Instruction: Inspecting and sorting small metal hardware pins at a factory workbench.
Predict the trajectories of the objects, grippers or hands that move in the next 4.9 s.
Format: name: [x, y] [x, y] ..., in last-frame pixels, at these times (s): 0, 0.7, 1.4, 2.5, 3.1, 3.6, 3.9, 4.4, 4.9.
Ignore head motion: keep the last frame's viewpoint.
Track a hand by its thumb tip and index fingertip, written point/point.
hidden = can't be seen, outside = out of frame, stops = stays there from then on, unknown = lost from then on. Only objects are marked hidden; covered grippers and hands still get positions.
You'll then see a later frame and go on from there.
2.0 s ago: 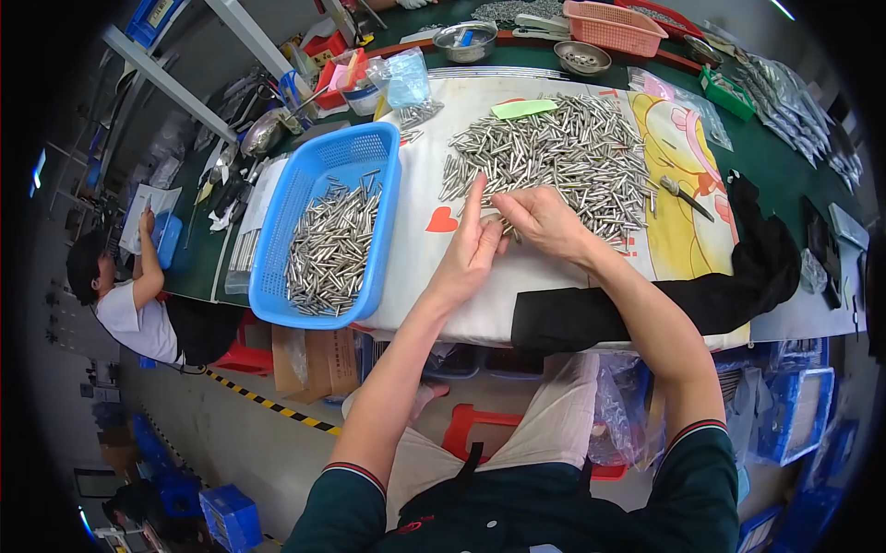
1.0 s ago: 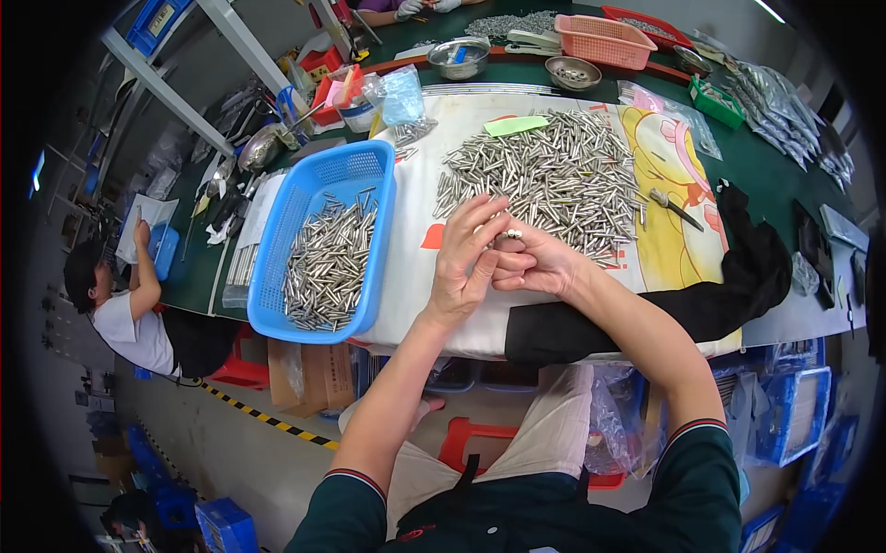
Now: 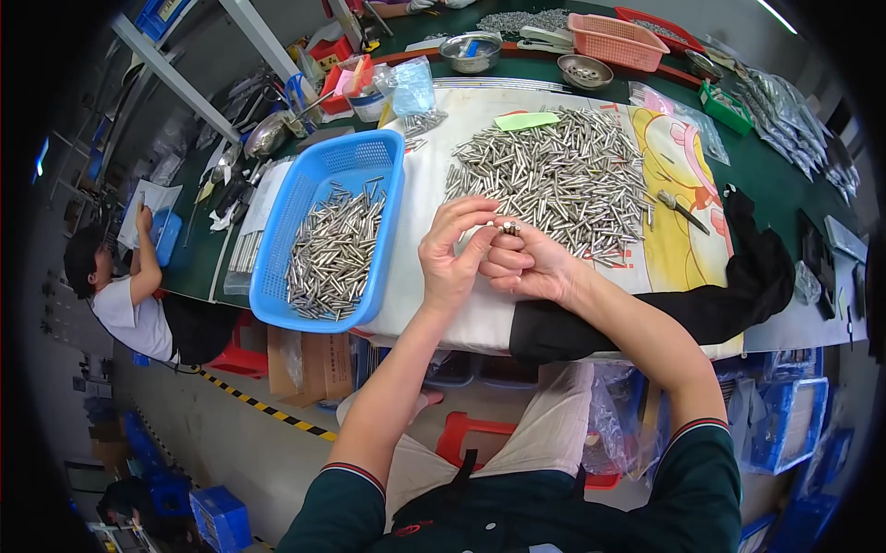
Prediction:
bunch of small metal pins: [507, 228] [508, 226] [504, 228] [494, 246] [400, 217] [315, 196] hidden hidden hidden
left hand: [489, 233]/[491, 218] [495, 234]/[497, 214] [493, 237]/[496, 217] [479, 228]/[496, 231] [487, 230]/[495, 238] [311, 202]/[316, 198] [401, 246]/[399, 228] [499, 235]/[485, 233] [473, 256]/[466, 255]
right hand: [488, 216]/[525, 245] [496, 212]/[519, 243] [496, 206]/[519, 248] [481, 225]/[490, 237] [476, 226]/[502, 232] [540, 164]/[541, 184] [527, 196]/[530, 201] [532, 222]/[532, 220] [500, 243]/[502, 240]

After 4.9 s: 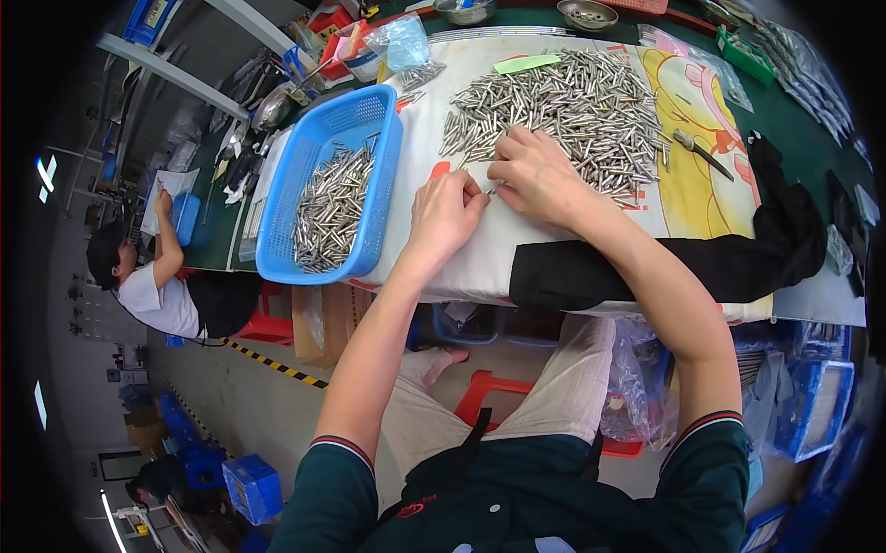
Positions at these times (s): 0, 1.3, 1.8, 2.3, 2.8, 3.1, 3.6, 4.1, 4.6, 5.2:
left hand: [474, 201]/[467, 200] [468, 212]/[475, 205] [443, 187]/[443, 179] [452, 175]/[454, 172] [461, 183]/[461, 178] [459, 180]/[457, 178] [474, 171]/[479, 167] [474, 175]/[478, 162] [479, 183]/[469, 150] [475, 183]/[459, 142]
right hand: [501, 186]/[503, 183] [508, 190]/[510, 189] [484, 211]/[484, 205] [497, 204]/[496, 200] [495, 206]/[497, 202] [498, 208]/[500, 204] [482, 169]/[480, 163] [485, 170]/[485, 160] [484, 179]/[480, 156] [486, 180]/[477, 151]

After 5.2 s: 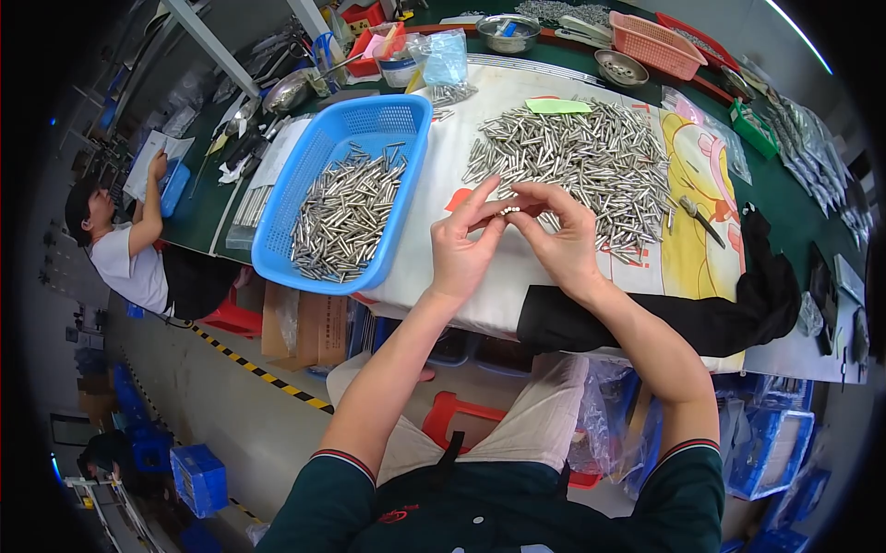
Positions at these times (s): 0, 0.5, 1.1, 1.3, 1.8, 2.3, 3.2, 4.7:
bunch of small metal pins: [509, 210] [511, 214] [523, 232] [522, 229] [511, 221] [508, 215] [549, 206] [573, 181]
left hand: [498, 218]/[493, 176] [508, 225]/[496, 176] [514, 232]/[513, 196] [513, 227]/[523, 221] [512, 225]/[519, 240] [502, 219]/[515, 235] [479, 222]/[514, 240] [478, 215]/[507, 221]
right hand: [511, 218]/[511, 189] [513, 221]/[507, 197] [514, 220]/[511, 220] [512, 217]/[509, 218] [514, 201]/[501, 209] [520, 196]/[505, 205] [537, 174]/[561, 225] [556, 164]/[576, 204]

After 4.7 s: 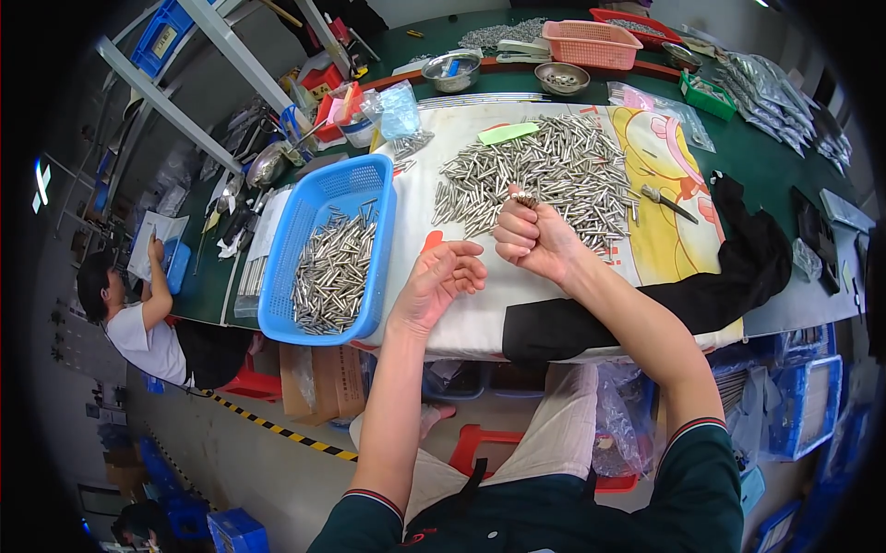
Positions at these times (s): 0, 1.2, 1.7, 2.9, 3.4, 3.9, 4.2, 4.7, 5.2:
bunch of small metal pins: [526, 200] [519, 202] [493, 239] [479, 246] [495, 237] [489, 252] [494, 242] [495, 232] [505, 245]
left hand: [445, 252]/[475, 251] [446, 253]/[475, 252] [457, 259]/[476, 262] [464, 256]/[474, 259] [479, 261]/[476, 230] [488, 264]/[500, 241] [467, 255]/[473, 226] [314, 248]/[273, 221] [506, 259]/[516, 237]
right hand: [508, 188]/[533, 221] [507, 187]/[529, 219] [482, 212]/[504, 246] unknown

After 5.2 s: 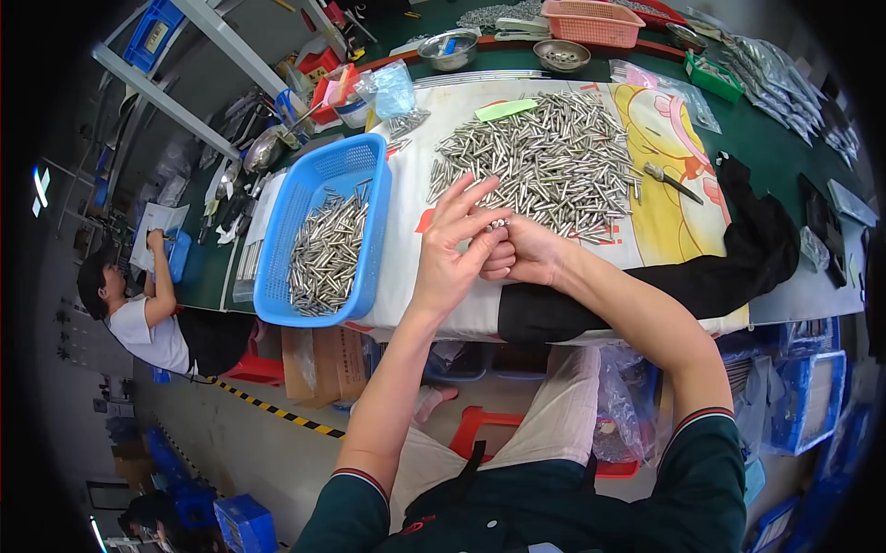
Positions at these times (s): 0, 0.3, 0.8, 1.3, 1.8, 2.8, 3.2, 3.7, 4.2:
bunch of small metal pins: [497, 224] [471, 234] [519, 298] stops
dark metal scraper tool with wrapped handle: [673, 182] [673, 182] [674, 184] [646, 225] [579, 260] hidden hidden [567, 274] [556, 275]
left hand: [498, 237]/[508, 216] [477, 240]/[479, 226] [508, 302]/[512, 291] stops
right hand: [469, 220]/[488, 235] [483, 192]/[491, 216] [636, 166]/[641, 161] [677, 172]/[653, 189] [600, 212]/[568, 249] unknown

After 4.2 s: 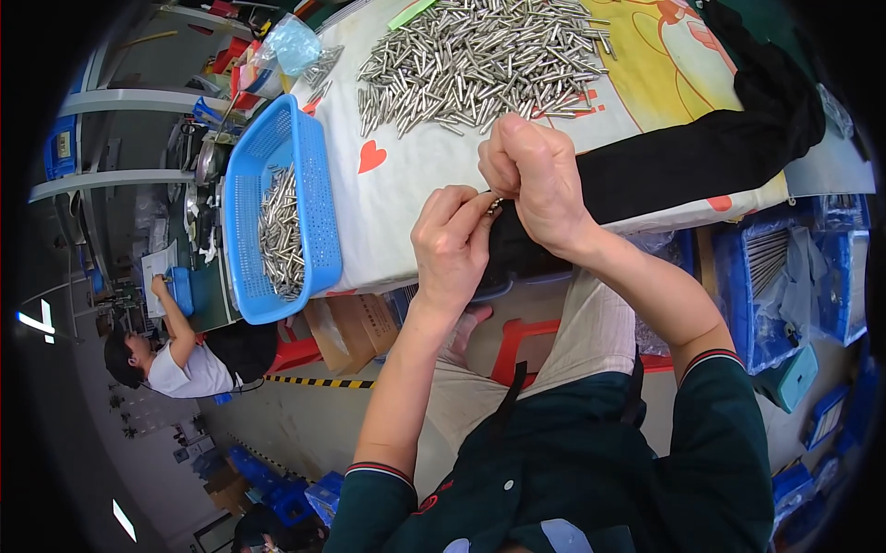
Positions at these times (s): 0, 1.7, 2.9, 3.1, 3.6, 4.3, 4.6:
dark metal scraper tool with wrapped handle: [511, 169] hidden [555, 163] [570, 158] [564, 175] [557, 173] [539, 176]
left hand: [486, 211]/[487, 199] [490, 216]/[484, 210] stops

